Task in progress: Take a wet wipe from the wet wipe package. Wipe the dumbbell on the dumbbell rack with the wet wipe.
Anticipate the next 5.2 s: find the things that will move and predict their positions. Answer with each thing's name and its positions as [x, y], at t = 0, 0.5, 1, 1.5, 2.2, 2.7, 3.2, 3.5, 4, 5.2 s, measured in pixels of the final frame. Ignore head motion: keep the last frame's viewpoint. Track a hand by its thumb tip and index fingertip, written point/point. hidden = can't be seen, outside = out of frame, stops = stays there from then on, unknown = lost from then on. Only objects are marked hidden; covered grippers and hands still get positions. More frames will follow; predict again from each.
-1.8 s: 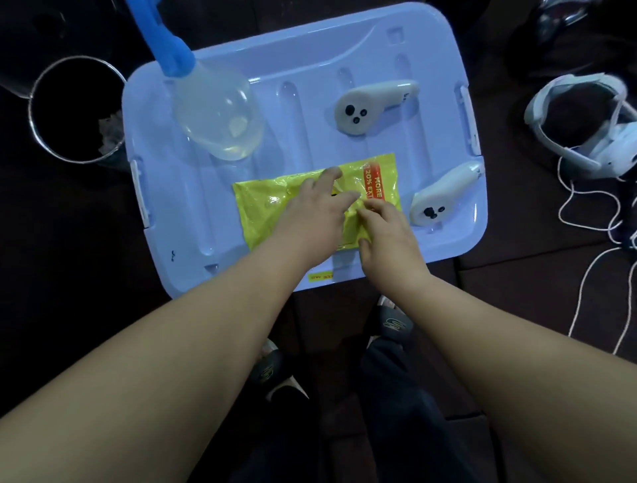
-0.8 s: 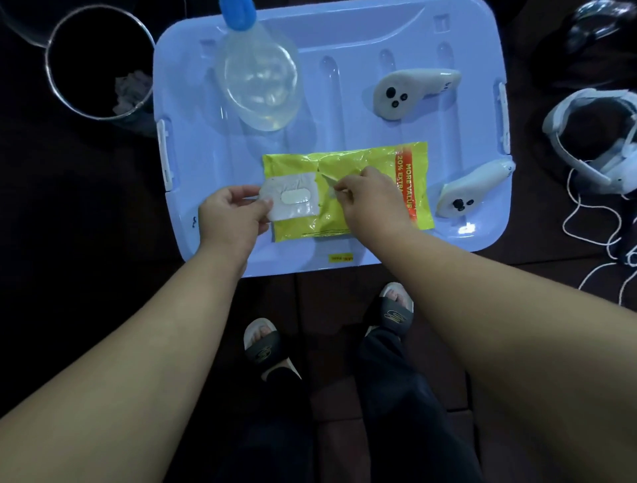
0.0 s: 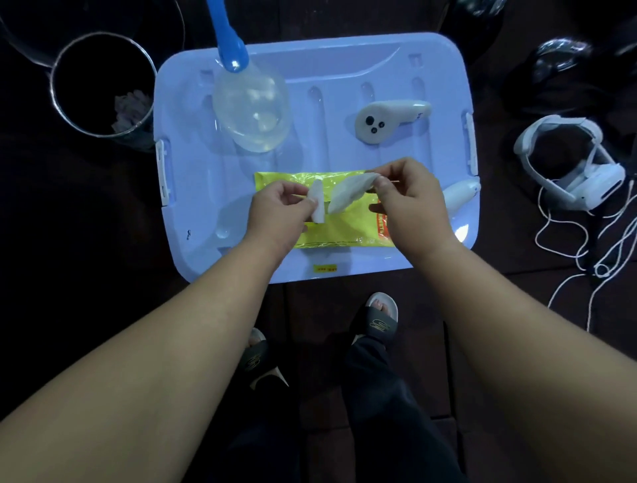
white wet wipe: [351, 189] [381, 182] [315, 201] [240, 198] hidden hidden hidden hidden hidden outside
left hand: [312, 197]/[309, 195] [330, 202]/[339, 197] [311, 213]/[301, 198] [250, 242]/[224, 196] unknown
right hand: [379, 179]/[376, 181] [420, 168]/[414, 166] [345, 201]/[337, 199] [248, 230]/[246, 188] unknown

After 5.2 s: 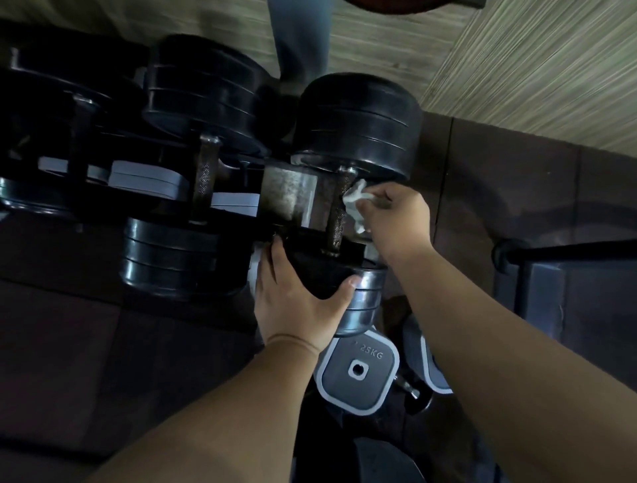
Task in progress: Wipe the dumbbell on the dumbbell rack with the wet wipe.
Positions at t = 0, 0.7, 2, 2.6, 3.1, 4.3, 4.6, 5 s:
white wet wipe: [355, 202] [347, 220] [349, 214] [351, 197] [340, 209] [335, 205] [330, 197] [327, 204]
right hand: [360, 201]/[360, 196] [341, 217]/[349, 219] [352, 215]/[350, 205] [354, 201]/[348, 186] [350, 216]/[340, 205] [337, 218]/[339, 205] [335, 193]/[330, 185] [338, 203]/[332, 200]

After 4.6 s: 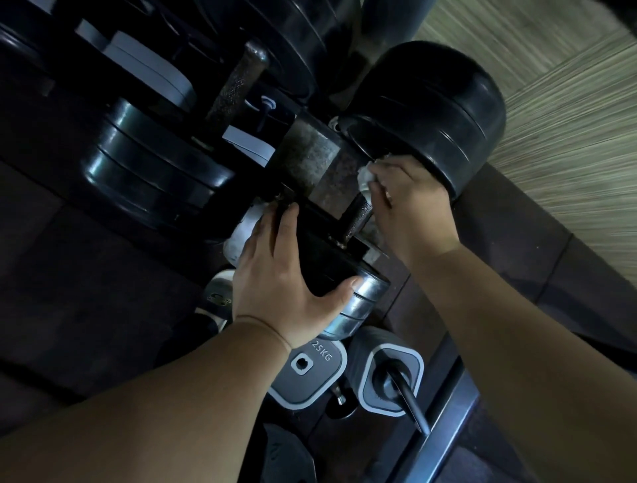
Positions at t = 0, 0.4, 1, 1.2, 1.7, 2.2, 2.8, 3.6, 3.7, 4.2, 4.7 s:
white wet wipe: [366, 181] [357, 187] [329, 216] [343, 204] [355, 212] [366, 210] [362, 218] [384, 246] [375, 239] [168, 104] [126, 99]
left hand: [354, 270]/[288, 209] [353, 271]/[287, 207] [351, 274]/[286, 208] [352, 274]/[286, 208] [353, 272]/[288, 203] [354, 274]/[294, 201] [357, 276]/[298, 201] [338, 260]/[281, 157] [310, 238]/[243, 127] [117, 104]/[106, 32] [168, 147]/[125, 103]
right hand: [376, 179]/[372, 168] [370, 192]/[365, 185] [345, 216]/[338, 213] [356, 199]/[350, 197] [367, 217]/[368, 205] [369, 211]/[373, 214] [367, 211]/[371, 212] [398, 242]/[399, 239] [391, 236]/[394, 234] [181, 92]/[194, 83] [149, 98]/[149, 81]

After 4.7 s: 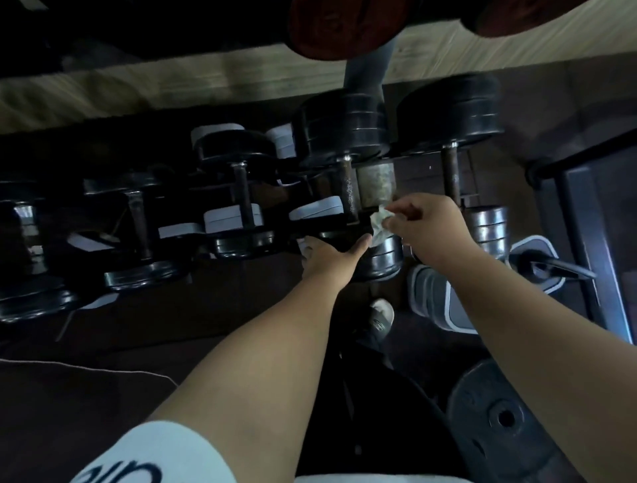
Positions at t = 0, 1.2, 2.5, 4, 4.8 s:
white wet wipe: [380, 225] [355, 195] [351, 197] [353, 206] [353, 200]
left hand: [369, 235]/[308, 238] [365, 234]/[312, 227] [364, 234]/[307, 227] [362, 233]/[312, 228] [358, 207]/[355, 192]
right hand: [387, 218]/[386, 211] [354, 201]/[355, 192] [349, 196]/[349, 191] [352, 208]/[353, 203] [358, 222]/[370, 192]

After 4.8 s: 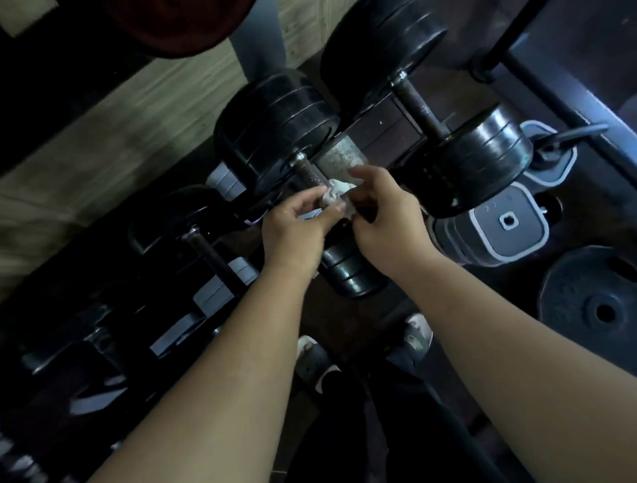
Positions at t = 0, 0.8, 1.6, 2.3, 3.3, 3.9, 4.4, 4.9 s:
white wet wipe: [336, 195] [312, 180] [325, 202] [317, 191] [309, 183] [301, 208] [184, 264] [201, 253]
left hand: [347, 199]/[334, 185] [311, 186]/[302, 171] [326, 210]/[324, 201] [310, 190]/[312, 181] [303, 181]/[308, 173] [294, 209]/[295, 201] [186, 259]/[180, 258] [196, 256]/[192, 250]
right hand: [357, 215]/[350, 174] [342, 231]/[380, 203] [346, 229]/[380, 205] [346, 229]/[380, 205] [347, 229]/[380, 206] [347, 230]/[375, 203] [213, 321]/[250, 275] [213, 332]/[269, 288]

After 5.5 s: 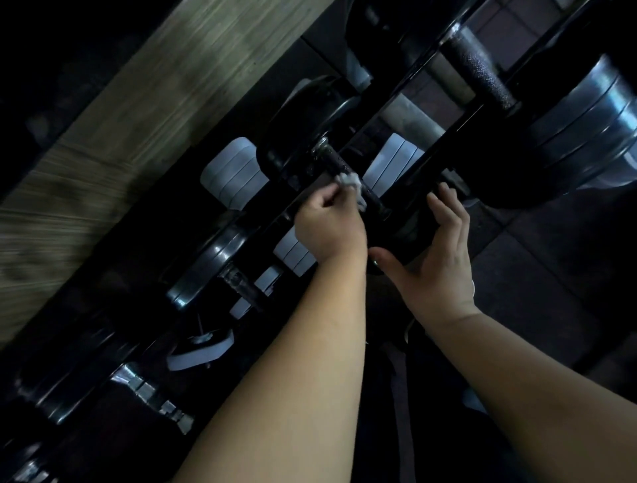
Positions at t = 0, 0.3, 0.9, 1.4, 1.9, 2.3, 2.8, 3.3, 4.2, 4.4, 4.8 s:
white wet wipe: [351, 188] [336, 170] [336, 178] [351, 192] [356, 193] [359, 191] [381, 170] [331, 159] [360, 186] [343, 163] [345, 164]
left hand: [348, 186]/[342, 185] [332, 172]/[328, 167] [339, 183]/[335, 176] [356, 200]/[348, 190] [361, 197]/[355, 188] [351, 194]/[350, 190] [387, 193]/[388, 195] [432, 208]/[342, 219] [423, 209]/[348, 225] stops
right hand: [374, 250]/[429, 199] [375, 249]/[430, 199] [375, 246]/[430, 199] [375, 247]/[428, 197] [377, 249]/[431, 198] [411, 206]/[424, 186] [387, 166]/[384, 163] [331, 155]/[330, 145] [359, 183]/[360, 172] [340, 159]/[340, 152] [346, 163]/[347, 156]

